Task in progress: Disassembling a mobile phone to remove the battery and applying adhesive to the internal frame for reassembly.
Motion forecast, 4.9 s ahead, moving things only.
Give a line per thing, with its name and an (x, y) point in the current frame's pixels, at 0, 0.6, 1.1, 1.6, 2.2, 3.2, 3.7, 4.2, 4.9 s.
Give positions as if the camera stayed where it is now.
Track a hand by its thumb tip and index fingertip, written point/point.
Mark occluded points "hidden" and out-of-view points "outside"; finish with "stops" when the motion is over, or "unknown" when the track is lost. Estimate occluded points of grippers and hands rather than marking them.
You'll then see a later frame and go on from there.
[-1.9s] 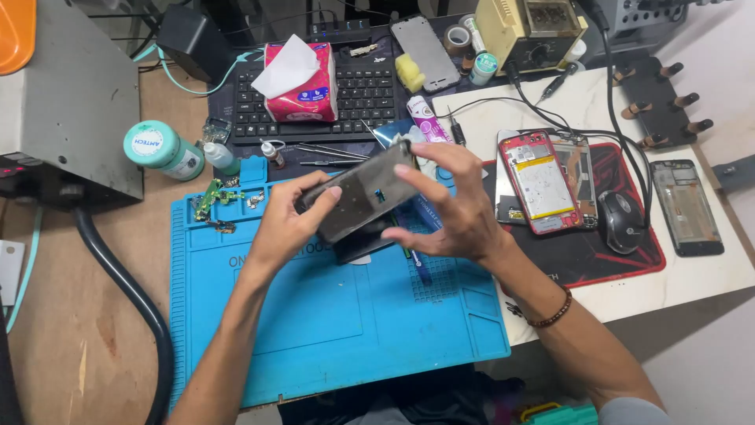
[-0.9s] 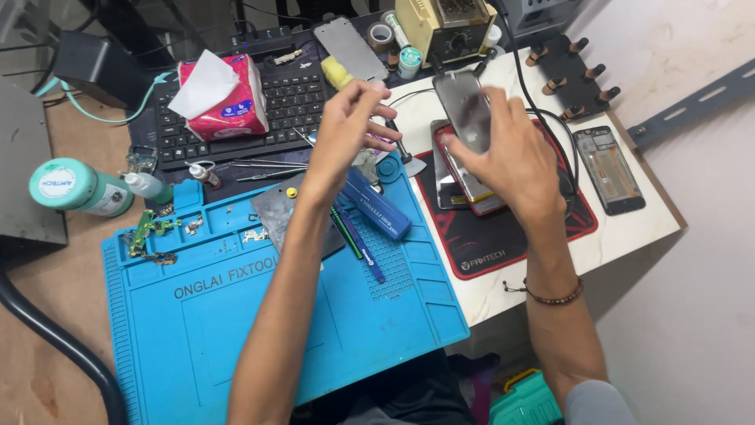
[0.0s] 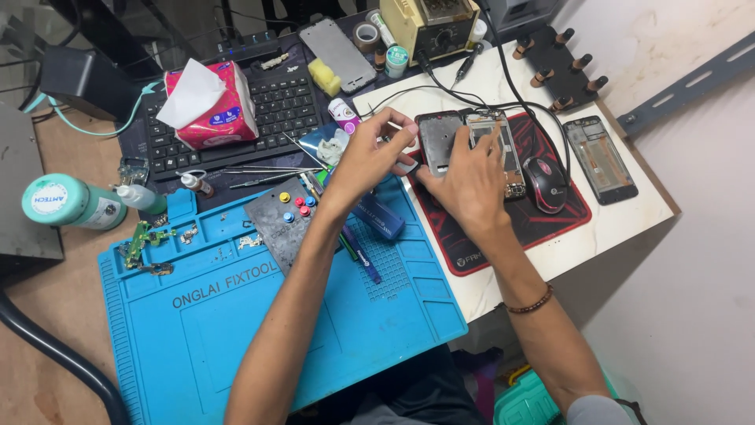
gray phone screen panel: (442, 144) (431, 148) (429, 138) (455, 128) (456, 141) stops
phone chassis with circuit board: (498, 153) (498, 153) (498, 153) (498, 153) (517, 137) (519, 125) (373, 167) (217, 210) (153, 250)
left hand: (418, 129)/(418, 126) (410, 124)/(410, 121) (401, 121)/(402, 119) (411, 129)/(413, 127) (439, 146)/(427, 163) (448, 150)/(444, 160) (384, 148)/(379, 144) (289, 207)/(270, 162) (219, 209)/(270, 204)
right hand: (424, 170)/(463, 132) (418, 182)/(449, 137) (418, 172)/(450, 123) (442, 154)/(474, 118) (504, 141)/(526, 126) (494, 129)/(528, 99) (393, 192)/(372, 116) (302, 167)/(291, 122) (329, 133)/(318, 129)

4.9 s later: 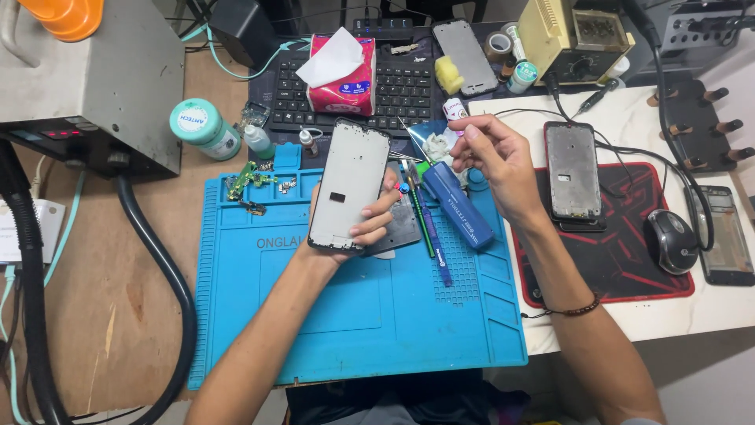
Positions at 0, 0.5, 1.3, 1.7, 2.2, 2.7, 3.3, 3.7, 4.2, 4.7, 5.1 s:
gray phone screen panel: (572, 171) (572, 171) (572, 171) (572, 171) (594, 171) (625, 179) stops
phone chassis with circuit board: (349, 187) (362, 156) (371, 152) (440, 148) (552, 134) (555, 151) (591, 147) (523, 153) (422, 172) (427, 163) (427, 164)
white and yellow phone battery: hidden hidden hidden hidden (570, 176) (570, 176) (586, 173) (599, 147) (536, 135) (429, 175) (419, 186)
left hand: (346, 170)/(389, 179) (350, 147)/(351, 134) (362, 151)/(349, 135) (414, 150)/(395, 131) (496, 145)/(477, 112) (493, 164)/(485, 133) (530, 153)/(492, 116) (473, 162)/(454, 121) (407, 177)/(397, 145) (411, 171)/(403, 139) (418, 183)/(404, 143)
right hand: (468, 129)/(452, 122) (398, 206)/(399, 149) (394, 207)/(400, 142) (543, 117)/(563, 105) (564, 156)/(610, 127) (589, 165)/(606, 129) (572, 202)/(610, 151) (585, 153)/(611, 141) (566, 101)/(519, 113) (435, 183)/(454, 139) (429, 192)/(443, 154)

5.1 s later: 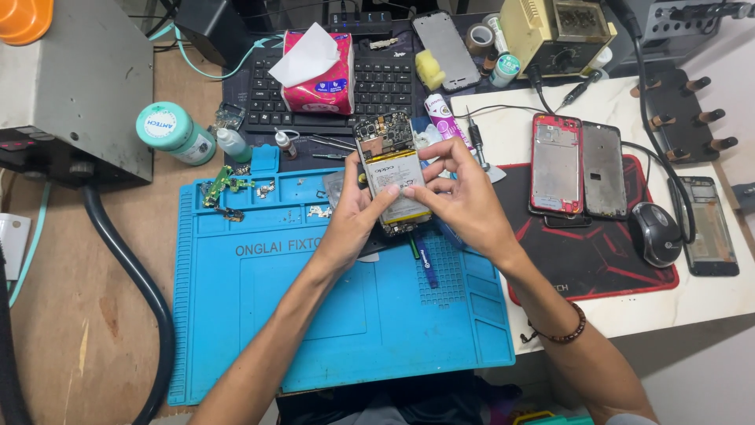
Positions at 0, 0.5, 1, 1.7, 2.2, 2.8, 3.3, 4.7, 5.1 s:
phone chassis with circuit board: (393, 172) (392, 173) (401, 174) (462, 174) (460, 179) (431, 167) (419, 164) (380, 148) (418, 172)
white and yellow phone battery: (398, 188) (395, 187) (403, 188) (459, 186) (458, 193) (429, 179) (419, 177) (488, 164) (488, 163)
left hand: (396, 186)/(381, 144) (395, 188)/(379, 147) (405, 188)/(388, 143) (466, 178)/(455, 140) (464, 187)/(446, 130) (432, 172)/(416, 123) (421, 162)/(403, 115) (382, 140)/(373, 110) (419, 167)/(413, 126)
right hand: (408, 194)/(422, 154) (408, 170)/(407, 158) (410, 171)/(414, 174) (555, 107)/(570, 118) (530, 155)/(588, 127) (513, 112)/(512, 103) (450, 141)/(443, 124) (489, 128)/(505, 115) (440, 147)/(435, 131)

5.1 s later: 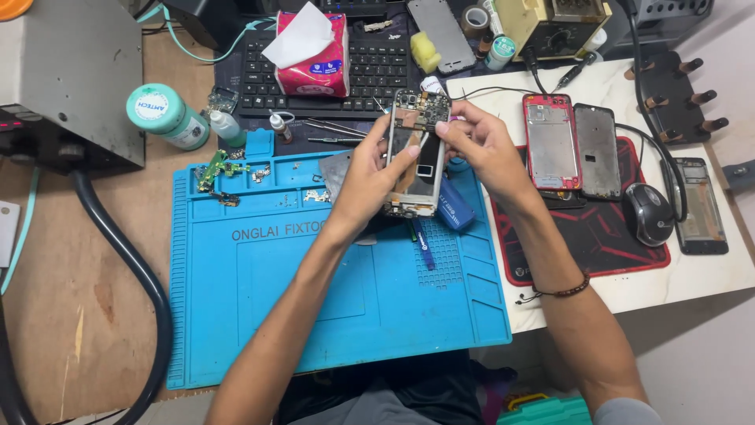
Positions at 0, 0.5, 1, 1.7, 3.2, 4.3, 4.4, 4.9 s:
phone chassis with circuit board: (415, 153) (436, 150) (390, 124) (319, 106) (315, 182) (340, 166) (355, 161) (397, 147)
blue needle-tip bottle: (453, 205) (453, 205) (453, 205) (453, 205) (453, 205) (508, 143) (510, 142) (502, 126)
left hand: (417, 147)/(410, 105) (413, 153)/(457, 124) (397, 131)/(419, 106) (310, 139)/(302, 110) (305, 202)/(298, 166) (329, 182)/(317, 156) (343, 175)/(333, 148) (386, 161)/(376, 138)
right hand: (438, 128)/(432, 112) (458, 120)/(451, 95) (434, 163)/(416, 120) (390, 161)/(382, 130) (441, 134)/(437, 123) (485, 116)/(514, 123) (490, 117)/(521, 127) (485, 102)/(508, 67)

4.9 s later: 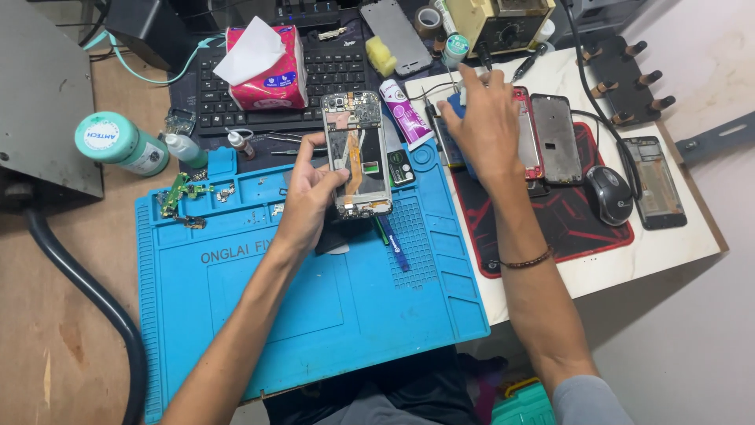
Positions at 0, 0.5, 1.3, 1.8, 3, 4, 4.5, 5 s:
phone chassis with circuit board: (356, 155) (373, 156) (332, 149) (320, 150) (320, 151) (182, 171) (143, 186) (155, 192)
precision screwdriver: (434, 122) (429, 108) (426, 111) (388, 174) (366, 164) (325, 170) (292, 203) (288, 201)
left hand: (347, 170)/(335, 148) (365, 168)/(356, 147) (320, 161)/(315, 130) (311, 167)/(338, 146) (329, 173)/(332, 170) (184, 175)/(192, 171) (143, 191)/(150, 187) (179, 201)/(174, 198)
right hand: (442, 101)/(461, 66) (425, 114)/(442, 123) (421, 102)/(433, 110) (378, 171)/(379, 167) (365, 171)/(368, 157) (318, 189)/(314, 155) (287, 214)/(283, 209) (295, 209)/(282, 209)

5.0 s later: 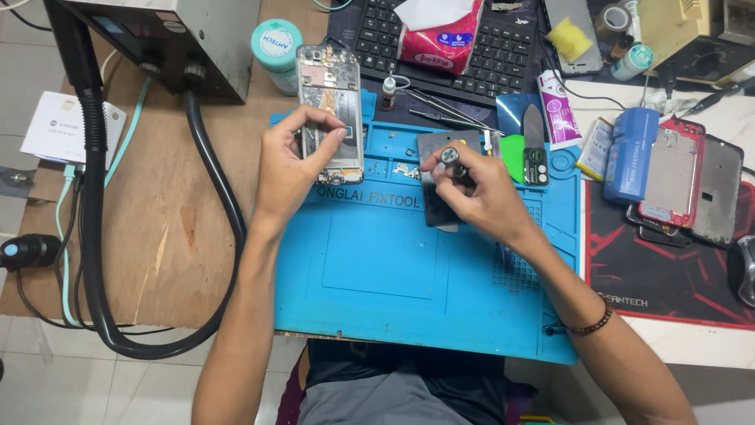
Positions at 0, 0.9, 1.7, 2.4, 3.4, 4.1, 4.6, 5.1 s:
phone chassis with circuit board: (330, 113) (370, 139) (357, 135) (305, 105) (300, 108) (310, 112) (428, 124) (459, 128)
precision screwdriver: (446, 164) (385, 147) (371, 142) (398, 113) (411, 128) (421, 136) (536, 107) (533, 123)
left hand: (347, 130)/(344, 125) (376, 151)/(380, 150) (353, 128)/(372, 119) (303, 114)/(311, 82) (301, 120)/(313, 89) (312, 120)/(330, 100) (440, 140)/(449, 128) (474, 153)/(472, 141)
right hand: (437, 174)/(427, 170) (385, 152)/(385, 151) (368, 156)/(368, 151) (384, 141)/(390, 131) (391, 151)/(390, 130) (398, 155)/(403, 131) (521, 115)/(533, 89) (515, 131)/(532, 107)

